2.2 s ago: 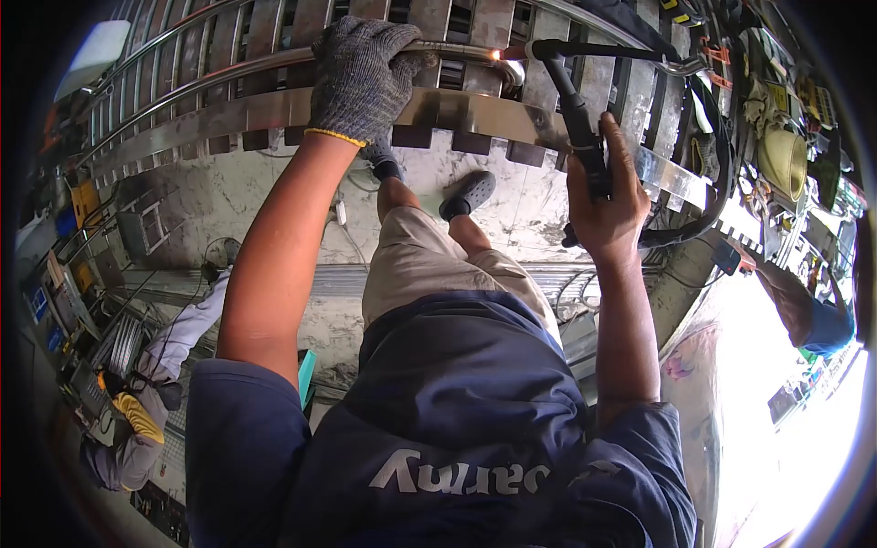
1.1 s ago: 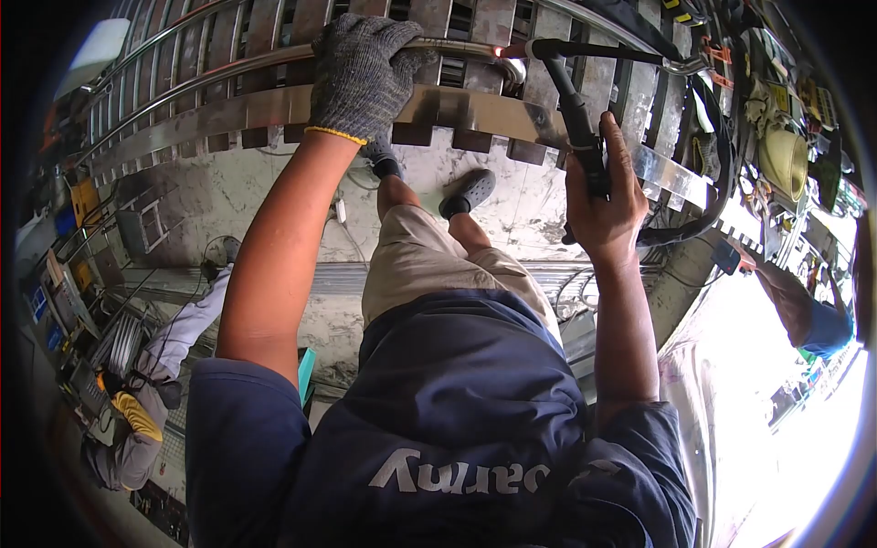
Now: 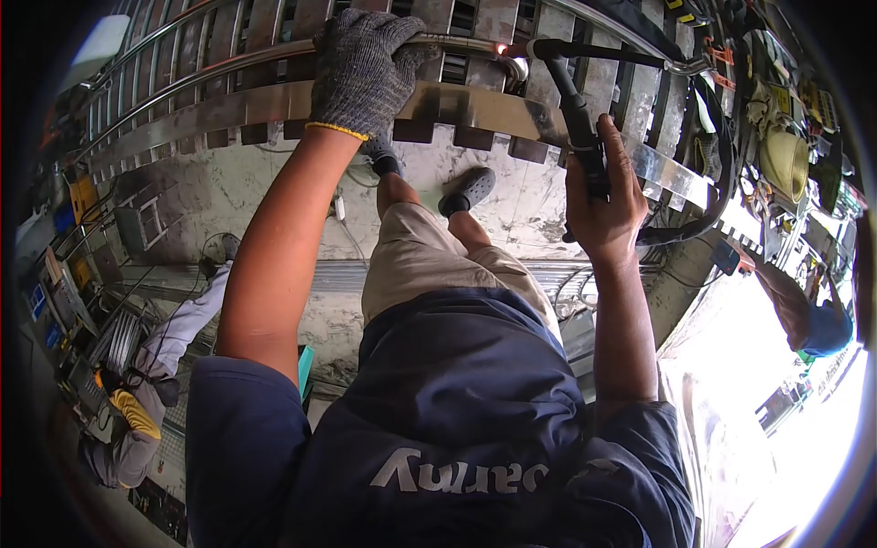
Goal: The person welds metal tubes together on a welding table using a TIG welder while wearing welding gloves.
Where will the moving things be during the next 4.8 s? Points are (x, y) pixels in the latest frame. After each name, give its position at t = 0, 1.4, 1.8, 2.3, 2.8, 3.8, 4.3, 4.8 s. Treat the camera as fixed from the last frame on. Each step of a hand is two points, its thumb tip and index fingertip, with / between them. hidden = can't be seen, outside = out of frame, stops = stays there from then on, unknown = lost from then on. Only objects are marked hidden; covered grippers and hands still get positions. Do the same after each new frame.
black TIG welding torch: (574, 111) (570, 116) (570, 118) (648, 122) (635, 110) (640, 200) stops
steel tube with bent ends: (302, 48) (301, 48) (301, 48) (301, 48) (295, 47) outside hidden hidden
left hand: (420, 46)/(415, 22) (435, 47)/(420, 30) (426, 49)/(414, 23) (429, 47)/(416, 25) (433, 50)/(422, 27) outside unknown
right hand: (576, 155)/(608, 114) (574, 162)/(598, 118) (573, 160)/(602, 118) (627, 160)/(693, 141) (631, 143)/(669, 111) (345, 154)/(410, 173) unknown

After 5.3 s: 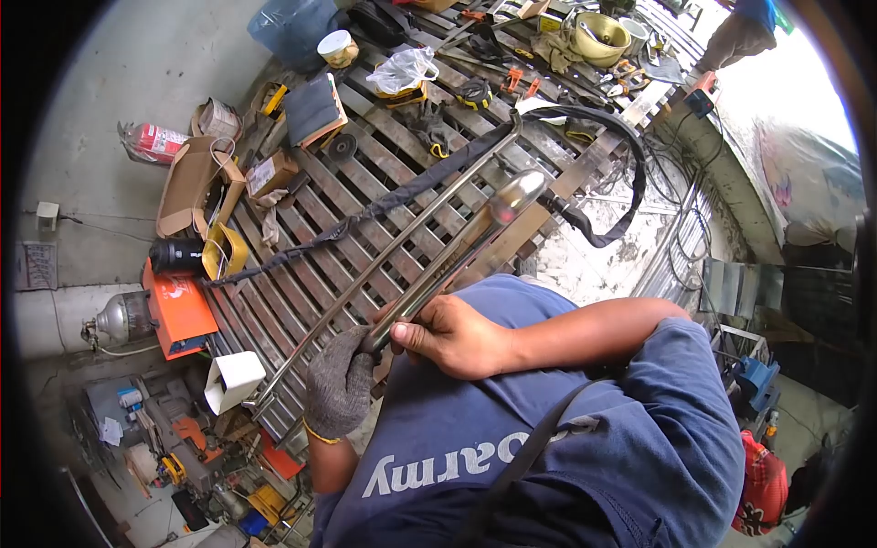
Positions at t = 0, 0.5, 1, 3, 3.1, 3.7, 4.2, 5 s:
steel tube with bent ends: (384, 329) (384, 330) (383, 329) (320, 357) (338, 318) (328, 309) (336, 354) (371, 315)
left hand: (369, 353)/(366, 329) (371, 355)/(362, 334) (378, 352)/(365, 330) (324, 355)/(316, 350) (320, 351)/(313, 345) (308, 327)/(305, 323) (332, 345)/(332, 341) (332, 372)/(326, 361)
right hand: (389, 331)/(377, 323) (389, 329)/(382, 328) (388, 325)/(392, 335) (496, 118)/(474, 129) (546, 88)/(527, 97) (545, 48)/(545, 59) (477, 117)/(497, 132) (442, 231)/(435, 241)

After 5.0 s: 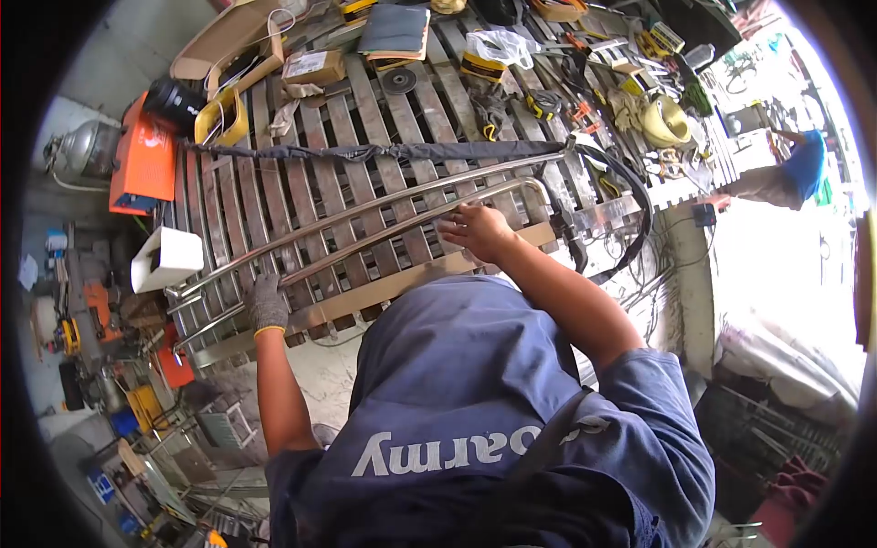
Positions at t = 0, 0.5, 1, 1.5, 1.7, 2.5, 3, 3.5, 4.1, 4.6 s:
black TIG welding torch: (571, 244) (571, 244) (571, 244) (550, 215) (542, 205) (670, 267) (660, 320) (631, 322) (596, 288) (585, 277)
steel tube with bent ends: (343, 252) (325, 241) (332, 234) (353, 220) (376, 218) (391, 241) (407, 258) (487, 256) (525, 229) (525, 229)
left hand: (278, 293)/(277, 279) (266, 276)/(261, 260) (311, 248)/(295, 225) (366, 246)/(354, 220) (386, 233)/(374, 213) (419, 243)/(409, 231) (434, 265)/(422, 242) (519, 261)/(519, 251) (572, 300)/(575, 298) (570, 306)/(587, 289)
right hand: (463, 203)/(447, 209) (478, 241)/(474, 250) (445, 239)/(449, 232) (546, 236)/(553, 232) (540, 239)/(566, 211) (655, 290)/(667, 287) (649, 345)/(664, 338) (626, 348)/(654, 328) (591, 309)/(619, 290) (582, 298)/(605, 283)

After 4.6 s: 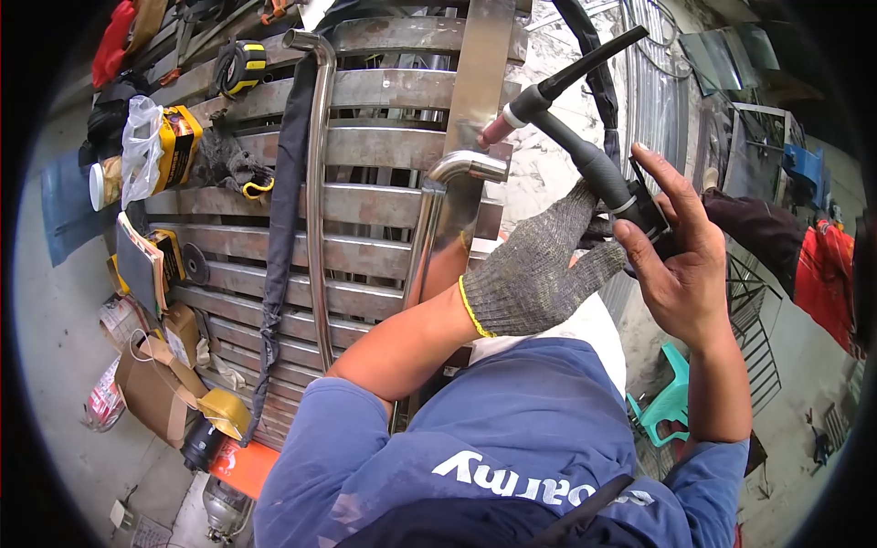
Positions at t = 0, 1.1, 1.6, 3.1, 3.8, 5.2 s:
black TIG welding torch: (592, 162) (588, 163) (639, 139) (544, 42) (444, 82) (743, 122)
steel tube with bent ends: (415, 281) (415, 281) (415, 281) (362, 402) (366, 417) (330, 329)
left hand: (617, 265)/(616, 184) (611, 232)/(595, 165) (577, 286)/(585, 250) (389, 380)/(352, 375) (409, 403)/(375, 405) (352, 306)/(329, 307)
right hand: (624, 225)/(636, 151) (619, 214)/(626, 145) (633, 205)/(663, 150) (560, 107)/(576, 75) (440, 115)/(457, 114) (761, 191)/(769, 144)

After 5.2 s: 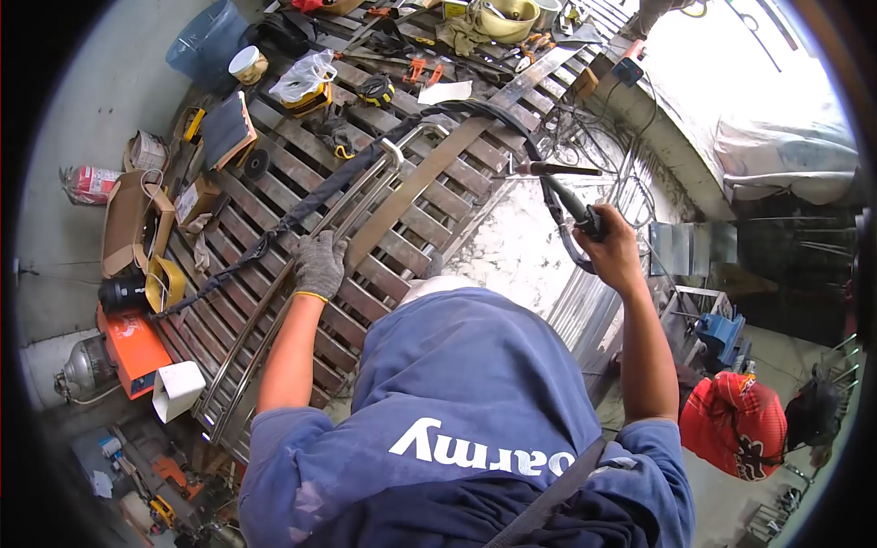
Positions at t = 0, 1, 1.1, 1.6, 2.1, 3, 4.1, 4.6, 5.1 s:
black TIG welding torch: (570, 201) (527, 192) (527, 190) (532, 206) (532, 228) (495, 209) (490, 209) stops
steel tube with bent ends: (312, 258) (348, 267) (359, 273) (366, 293) (389, 291) stops
left hand: (344, 243)/(330, 237) (370, 251)/(352, 246) (371, 260)/(359, 253) (395, 277)/(374, 273) (499, 262)/(498, 256) (493, 265)/(489, 215) (490, 260)/(486, 217) (480, 270)/(487, 243) (481, 267)/(487, 238)
right hand: (576, 233)/(588, 215) (530, 222)/(542, 207) (528, 221)/(541, 207) (530, 234)/(549, 219) (530, 260)/(558, 228) (495, 229)/(512, 203) stops

